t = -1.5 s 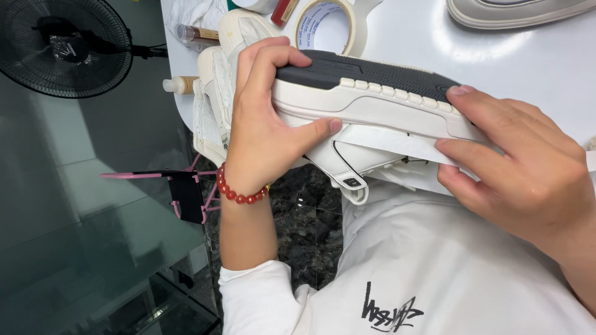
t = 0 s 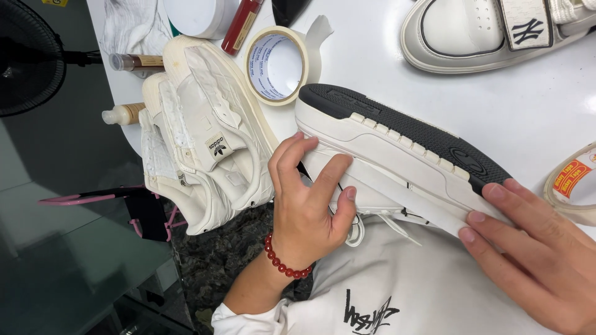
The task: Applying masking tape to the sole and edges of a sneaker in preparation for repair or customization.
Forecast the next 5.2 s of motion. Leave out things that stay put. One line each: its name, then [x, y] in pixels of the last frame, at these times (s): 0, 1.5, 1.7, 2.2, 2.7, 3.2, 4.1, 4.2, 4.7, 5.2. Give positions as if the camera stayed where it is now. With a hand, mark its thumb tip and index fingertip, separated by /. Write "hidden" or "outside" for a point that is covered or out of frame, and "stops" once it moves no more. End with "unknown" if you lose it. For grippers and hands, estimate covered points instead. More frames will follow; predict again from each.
white sneaker with black sole: [391, 163] [390, 159] [390, 159] [395, 156] [414, 161] [415, 156] [405, 166] [405, 165] [409, 159] [423, 161]
masking tape roll with orange label: [575, 184] [575, 184] [575, 184] [575, 184] [575, 184] [594, 209] [567, 252] [558, 265] [571, 296] [595, 273]
left hand: [348, 189]/[347, 157] [347, 186]/[356, 162] [342, 192]/[360, 162] [380, 188]/[385, 171] [404, 201]/[400, 184] [410, 200]/[404, 178] [401, 207]/[394, 180] [400, 208]/[394, 180] [402, 203]/[394, 176] [523, 247]/[553, 238]
right hand: [482, 237]/[465, 224] [480, 254]/[465, 235] [482, 252]/[465, 232] [520, 296]/[532, 285] [485, 239]/[545, 206] [514, 247]/[541, 237] [540, 267]/[562, 257] [547, 269]/[567, 260] [552, 294]/[570, 288] [552, 274]/[593, 278]

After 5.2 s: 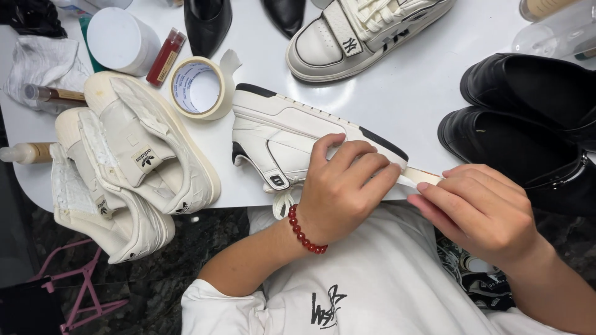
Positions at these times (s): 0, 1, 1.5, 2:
white sneaker with black sole: [307, 135] [299, 157] [294, 155] [302, 148]
masking tape roll with orange label: [424, 180] [534, 186] [546, 205] [514, 211]
left hand: [385, 178]/[394, 163] [311, 183]/[298, 166] [309, 182]/[293, 164] [314, 178]/[300, 162]
right hand: [409, 195]/[425, 185] [502, 212]/[478, 186] [499, 231]/[503, 216] [467, 223]/[465, 213]

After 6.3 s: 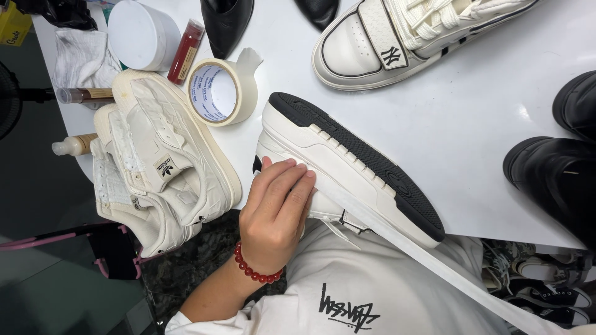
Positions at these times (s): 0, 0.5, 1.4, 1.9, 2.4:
masking tape roll with orange label: hidden [573, 305] [567, 302] [564, 291] [564, 279]
left hand: [309, 186]/[310, 172] [309, 185]/[310, 169] [321, 194]/[311, 175] [326, 203]/[318, 178] [331, 211]/[323, 180]

